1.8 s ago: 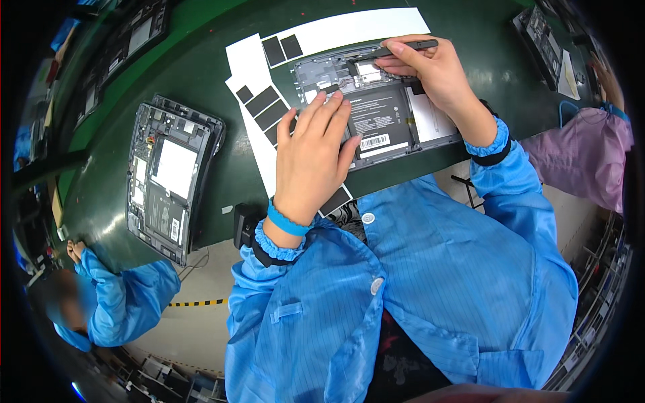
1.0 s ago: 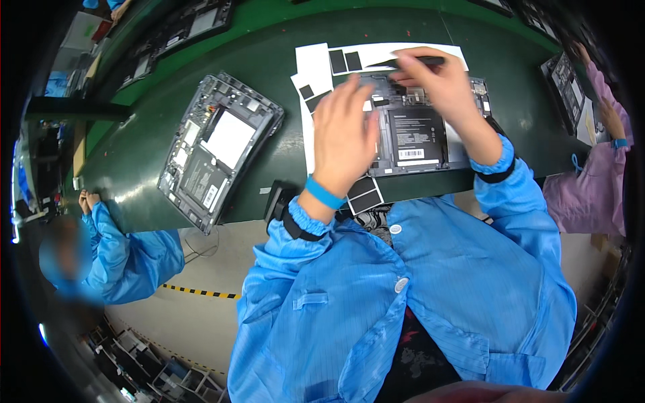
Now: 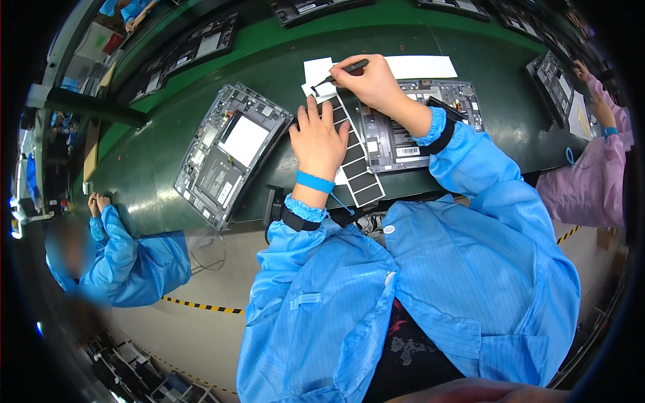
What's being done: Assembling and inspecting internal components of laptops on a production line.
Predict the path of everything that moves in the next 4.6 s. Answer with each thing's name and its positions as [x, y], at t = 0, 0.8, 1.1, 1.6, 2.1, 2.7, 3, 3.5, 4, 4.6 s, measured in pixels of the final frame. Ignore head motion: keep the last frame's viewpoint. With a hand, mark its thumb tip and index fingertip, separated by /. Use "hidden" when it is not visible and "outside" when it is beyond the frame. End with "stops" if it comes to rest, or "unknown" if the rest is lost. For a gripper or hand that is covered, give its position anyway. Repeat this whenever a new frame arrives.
black tweezers: [343, 72] [480, 88] [477, 90] [474, 91] [475, 87] [503, 100] [518, 107] [513, 94] outside [482, 110]
open laptop chassis: [418, 125] [418, 125] [418, 125] [418, 125] [418, 125] [426, 112] [447, 78] [448, 62] [295, 14] [261, 21]
open laptop chassis: hidden [289, 10] [289, 10] [289, 10] [289, 10] [289, 10] [288, 6] [274, 9] [181, 88] [403, 126]
backing strip with a row of black pads: [351, 151] [345, 131] stops
small black adhesive pad: [314, 91] [453, 91] [450, 97] [447, 95] hidden hidden hidden hidden hidden hidden
left hand: [344, 123]/[323, 103] [458, 142]/[462, 117] [459, 146]/[460, 132] [458, 139]/[459, 122] [459, 139]/[463, 95] [393, 128]/[373, 108] outside [235, 18]/[239, 24] [127, 164]/[135, 152] [369, 172]/[350, 149]
right hand: [337, 72]/[335, 71] [476, 83]/[470, 81] [475, 84]/[469, 83] [472, 84]/[467, 85] [473, 81]/[468, 79] [483, 116]/[484, 99] [508, 103]/[510, 89] [501, 87]/[505, 74] outside [478, 116]/[473, 99]

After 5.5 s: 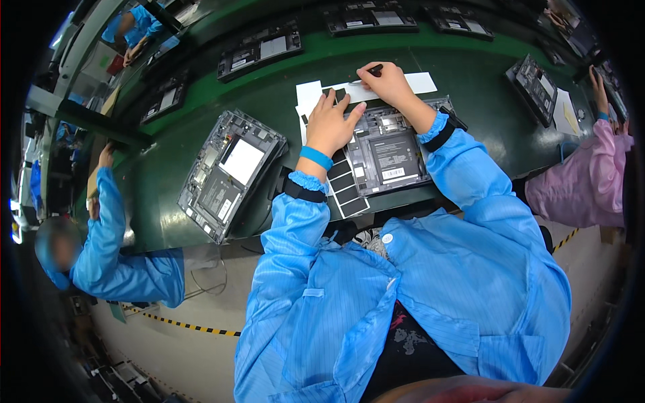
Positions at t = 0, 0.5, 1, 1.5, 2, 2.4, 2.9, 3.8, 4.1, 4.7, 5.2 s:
black tweezers: [367, 74] [360, 78] [394, 67] [438, 104] [434, 104] [433, 107] [447, 98] [322, 109] [328, 104] [408, 104] [409, 105]
small black adhesive pad: hidden hidden hidden hidden hidden hidden hidden [306, 130] [304, 126] [380, 121] [378, 121]
left hand: [361, 107]/[347, 96] [360, 108]/[347, 97] [359, 106]/[347, 100] [402, 110]/[395, 119] [401, 110]/[396, 117] [401, 111]/[390, 119] [395, 113]/[383, 126] [336, 157]/[315, 134] [337, 156]/[317, 138] [384, 168]/[387, 148] [384, 169]/[387, 148]
right hand: [358, 71]/[361, 76] [356, 76]/[358, 78] [393, 60]/[388, 61] [436, 100]/[429, 99] [430, 101]/[425, 101] [427, 103]/[423, 104] [445, 91]/[440, 91] [313, 112]/[318, 110] [319, 107]/[319, 104] [408, 99]/[400, 99] [404, 102]/[398, 103]

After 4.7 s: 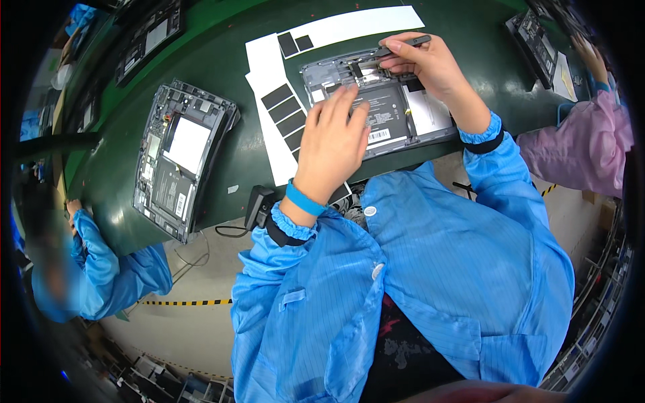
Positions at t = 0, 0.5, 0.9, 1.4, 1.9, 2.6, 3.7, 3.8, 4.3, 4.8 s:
black tweezers: [393, 48] [393, 50] [392, 53] [389, 51] [327, 50] [299, 62] [450, 46] [451, 46] [447, 50] [447, 50]
backing strip with a row of black pads: [293, 133] [293, 133] [293, 133] [293, 133] [306, 148] [307, 142] [301, 125] stops
small black adhesive pad: hidden hidden hidden hidden hidden [278, 92] [418, 50] [418, 51] [413, 61] [412, 62]
left hand: [364, 128]/[366, 104] [363, 129]/[367, 104] [362, 129]/[366, 105] [388, 123]/[372, 84] [301, 111]/[281, 92] [297, 116]/[269, 94] [434, 105]/[430, 69] [438, 113]/[439, 80] [434, 117]/[434, 100] [434, 116]/[431, 103]
right hand: [393, 43]/[382, 42] [387, 46]/[378, 46] [385, 50]/[378, 49] [384, 47]/[379, 46] [314, 53]/[317, 52] [287, 68]/[293, 68] [452, 39]/[441, 38] [450, 39]/[439, 37] [443, 45]/[435, 44] [443, 45]/[435, 45]

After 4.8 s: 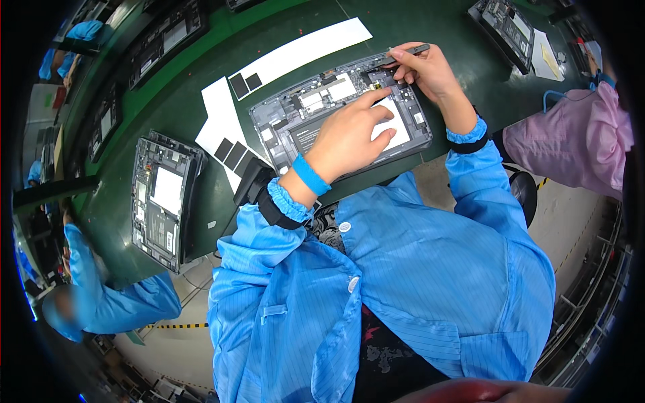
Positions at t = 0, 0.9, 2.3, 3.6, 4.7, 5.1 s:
black tweezers: [401, 56] [422, 38] [477, 102] hidden hidden [437, 5]
open laptop chassis: [341, 119] [341, 119] [379, 85] [133, 83] [101, 106] [143, 69]
open laptop chassis: [166, 42] [166, 42] [153, 49] [154, 207] [162, 198] [162, 198]
open laptop chassis: outside outside outside outside outside [322, 26]
left hand: [391, 132]/[388, 118] [371, 141]/[350, 96] [146, 53]/[151, 57] [183, 209]/[210, 191] [104, 145]/[117, 131] [128, 83]/[142, 100]
right hand: [395, 52]/[388, 53] [423, 40]/[412, 33] [462, 103]/[467, 86] [174, 30]/[177, 20] outside [425, 4]/outside

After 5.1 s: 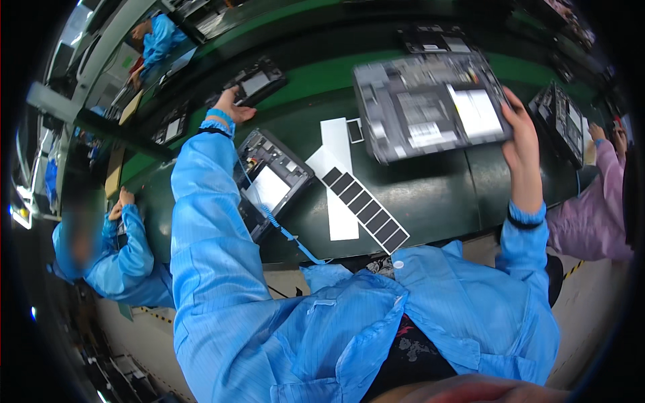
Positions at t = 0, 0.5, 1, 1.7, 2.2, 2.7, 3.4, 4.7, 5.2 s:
black tweezers: [507, 101] [503, 176] [454, 119] [398, 113] [410, 108] [465, 131] stops
open laptop chassis: [252, 83] [235, 97] stops
open laptop chassis: [431, 105] [436, 179] [436, 185] stops
backing strip with a row of black pads: [361, 201] [361, 201] [361, 212] [354, 181] stops
small black adhesive pad: hidden hidden hidden [377, 128] [380, 119] [429, 143] [436, 142] stops
left hand: [235, 87]/[240, 110] [300, 168]/[288, 166] [359, 211]/[354, 187] [393, 143]/[380, 131] [394, 144]/[381, 132] [424, 145]/[418, 148] [432, 143]/[425, 151] [436, 143]/[423, 155] [433, 141]/[426, 149]
right hand: [499, 99]/[497, 86] [492, 177]/[496, 162] [461, 106]/[443, 111] [391, 113]/[392, 112] [404, 104]/[401, 103] [464, 126]/[459, 127] stops

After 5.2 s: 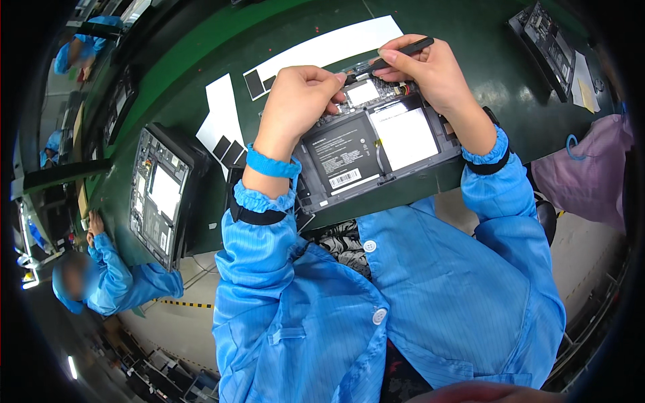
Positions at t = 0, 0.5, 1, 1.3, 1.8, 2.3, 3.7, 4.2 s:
black tweezers: [395, 55] [392, 57] [391, 56] [393, 56] [401, 47] [332, 56] [253, 102] [258, 97]
backing strip with a row of black pads: [235, 155] [235, 155] [235, 155] [235, 155] [235, 155] [260, 177] [274, 178] [275, 181]
left hand: [346, 77]/[342, 87] [342, 82]/[335, 90] [347, 80]/[335, 90] [351, 83]/[326, 98] [342, 82]/[334, 107] [275, 177]/[247, 152] [273, 152]/[236, 130] [275, 151]/[238, 130]
right hand: [386, 53]/[382, 52] [381, 57]/[379, 55] [379, 57]/[379, 55] [379, 57]/[376, 53] [390, 42]/[382, 40] [312, 58]/[316, 55] [242, 113]/[250, 103] [248, 109]/[252, 103]

